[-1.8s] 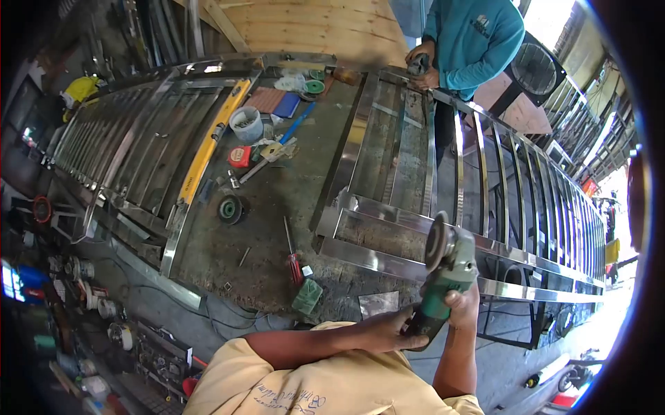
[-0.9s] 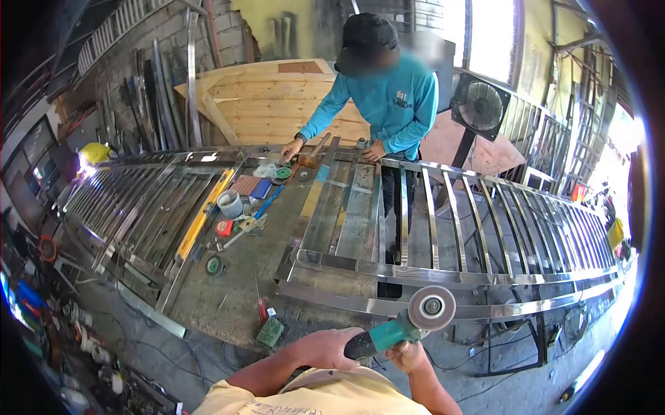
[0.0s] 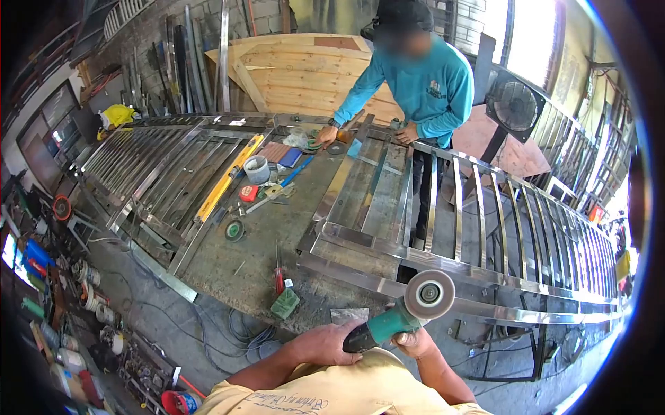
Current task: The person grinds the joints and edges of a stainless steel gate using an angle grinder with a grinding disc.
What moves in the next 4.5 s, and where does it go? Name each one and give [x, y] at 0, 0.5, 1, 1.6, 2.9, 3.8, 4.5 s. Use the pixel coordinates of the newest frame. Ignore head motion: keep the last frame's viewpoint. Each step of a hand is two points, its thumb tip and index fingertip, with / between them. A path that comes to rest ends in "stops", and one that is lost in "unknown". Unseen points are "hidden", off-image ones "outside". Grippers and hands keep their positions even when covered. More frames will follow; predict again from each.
green angle grinder: [389, 324] [337, 313] [302, 302] [267, 301] [316, 251] [317, 293] [324, 272]
brown flap disc: [429, 294] [380, 290] [345, 283] [302, 276] [321, 218] [327, 271] [373, 254]
left hand: [359, 359]/[361, 322] [300, 343]/[311, 310] [261, 322]/[281, 298] [268, 293]/[298, 282] [273, 255]/[276, 240] [258, 283]/[261, 277] [257, 271]/[261, 261]
right hand: [401, 339]/[389, 307] [344, 329]/[342, 302] [306, 319]/[314, 292] [273, 315]/[275, 295] [300, 275]/[323, 246] [301, 308]/[313, 282] [297, 298]/[313, 268]

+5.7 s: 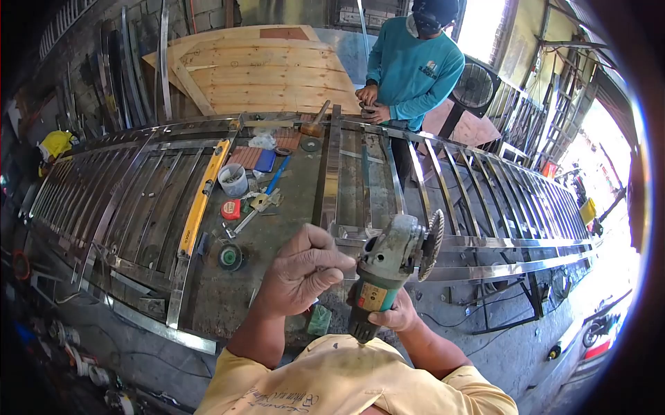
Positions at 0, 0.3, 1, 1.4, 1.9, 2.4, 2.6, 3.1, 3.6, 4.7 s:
green angle grinder: [380, 278] [370, 287] [387, 279] [357, 284] [316, 340] [324, 333] [328, 336] stops
brown flap disc: [431, 245] [423, 255] [438, 250] [402, 240] [341, 305] [343, 291] [344, 295] [348, 308] [354, 306] [356, 308]
thin metal pin: [348, 266] [341, 249] [370, 231] hidden hidden hidden hidden hidden hidden hidden
left hand: [342, 274]/[346, 254] [330, 244]/[329, 218] [379, 254]/[355, 212] [375, 253]/[369, 208] [330, 303]/[347, 306] [332, 305]/[346, 305] [350, 314]/[359, 304] [325, 310]/[343, 315] stops
right hand: [372, 321]/[359, 281] [363, 328]/[348, 289] [373, 320]/[358, 284] [340, 306]/[342, 285] [333, 323]/[341, 289] [337, 320]/[335, 303] [357, 331]/[346, 308] [343, 329]/[340, 301] [352, 326]/[355, 307] [350, 331]/[357, 316]

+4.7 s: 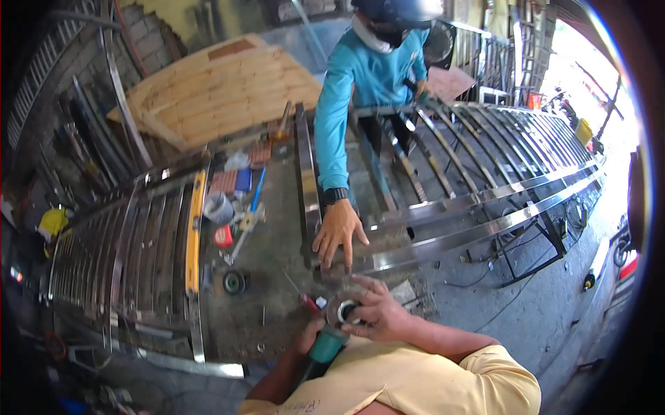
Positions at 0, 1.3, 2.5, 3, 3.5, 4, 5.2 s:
green angle grinder: [326, 345] [304, 344] [275, 316] [276, 318] [273, 314] [289, 319] [317, 356]
brown flap disc: [345, 310] [360, 306] [365, 302] [365, 302] [365, 302] [365, 302] hidden
grey grinding disc: [282, 149] [282, 149] [282, 149] [282, 149] [274, 183] [280, 286] [317, 309]
left hand: [320, 319]/[342, 310] [275, 326]/[322, 321] [253, 306]/[276, 294] [253, 311]/[282, 303] [254, 305]/[276, 294] [271, 297]/[293, 302] [307, 323]/[323, 316]
right hand: [347, 333]/[349, 317] [362, 302]/[365, 293] [266, 230]/[249, 229] [273, 164]/[278, 152] [275, 187]/[275, 180] [296, 305]/[281, 288] [339, 333]/[319, 319]

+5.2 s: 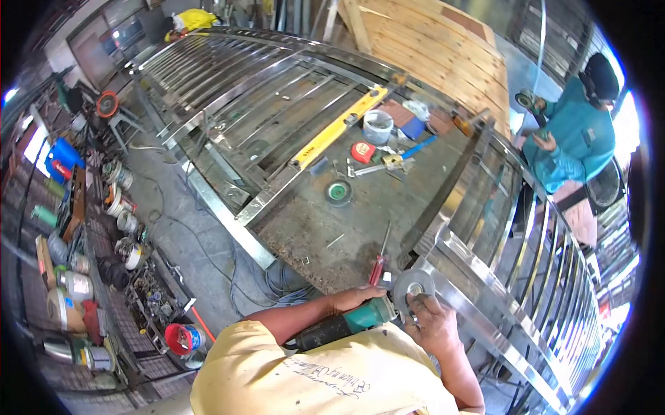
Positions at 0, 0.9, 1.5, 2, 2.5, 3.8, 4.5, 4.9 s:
green angle grinder: [359, 319] [357, 319] [357, 314] [356, 313] [362, 309] [363, 310] [359, 309] [372, 300]
grey grinding disc: [414, 289] [407, 301] [401, 292] [401, 293] [399, 292] [406, 296] [402, 294] [406, 289]
right hand: [408, 322]/[410, 299] [438, 313]/[439, 292] [408, 297]/[402, 283] [403, 305]/[402, 294] [405, 305]/[402, 294] [402, 308]/[412, 300] [406, 309]/[408, 299] [408, 320]/[410, 309]

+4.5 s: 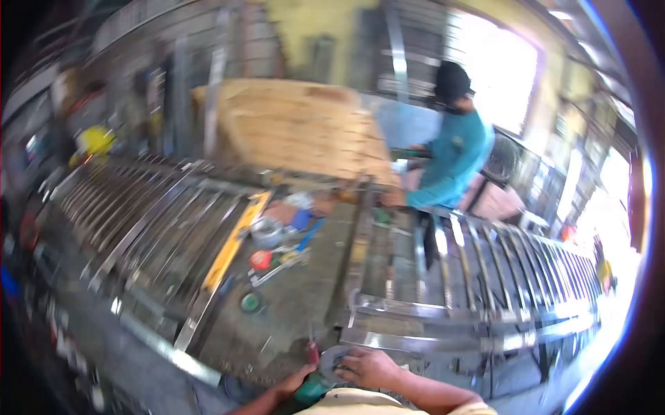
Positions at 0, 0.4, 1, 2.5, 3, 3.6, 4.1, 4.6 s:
green angle grinder: [311, 389] [317, 378] hidden [324, 384] [300, 355] [356, 347] [394, 331] [402, 333]
grey grinding disc: [336, 363] [334, 359] [336, 359] [332, 360] [303, 305] [365, 289] [410, 275] [392, 292]
left hand: [315, 365]/[326, 368] [323, 355]/[332, 358] [333, 350]/[340, 353] [319, 356]/[331, 356] [280, 320]/[308, 325] [335, 279]/[341, 272] [316, 329]/[308, 315] [398, 371]/[396, 346]
right hand: [341, 374]/[340, 366] [344, 381]/[344, 372] [346, 374]/[350, 366] [320, 381]/[314, 356] [334, 332]/[326, 321] [369, 360]/[340, 343] [421, 322]/[387, 314] [406, 324]/[401, 312]

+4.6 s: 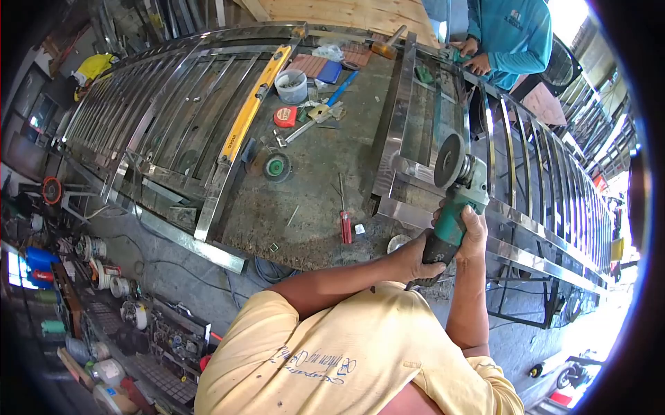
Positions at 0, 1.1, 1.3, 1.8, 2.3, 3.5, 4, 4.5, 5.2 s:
green angle grinder: [455, 218] [418, 186] [415, 181] [413, 169] [414, 176] [467, 239] [473, 266] [470, 269] [471, 273]
grey grinding disc: [449, 161] [395, 178] [395, 175] [394, 163] [395, 169] [463, 199] [476, 222] [464, 223] [464, 230]
short steel bar: hidden [271, 145] [271, 145] [271, 145] [271, 145] [274, 152] [297, 163] [363, 172] [381, 185]
green-centred polishing wheel: [275, 166] [275, 166] [275, 166] [275, 166] [275, 166] [274, 184] [275, 192] [276, 199] [276, 199]
left hand: [442, 269]/[443, 232] [434, 200]/[442, 208] [432, 194]/[439, 203] [431, 179]/[430, 185] [430, 194]/[436, 201] [278, 159]/[266, 158] [299, 181]/[288, 179] [352, 178]/[353, 172] [362, 192]/[363, 186]
right hand: [466, 208]/[457, 189] [414, 193]/[432, 171] [413, 190]/[428, 165] [411, 180]/[422, 151] [408, 179]/[423, 156] [479, 230]/[471, 224] [488, 257]/[481, 246] [481, 260]/[475, 243] [479, 266]/[484, 243]

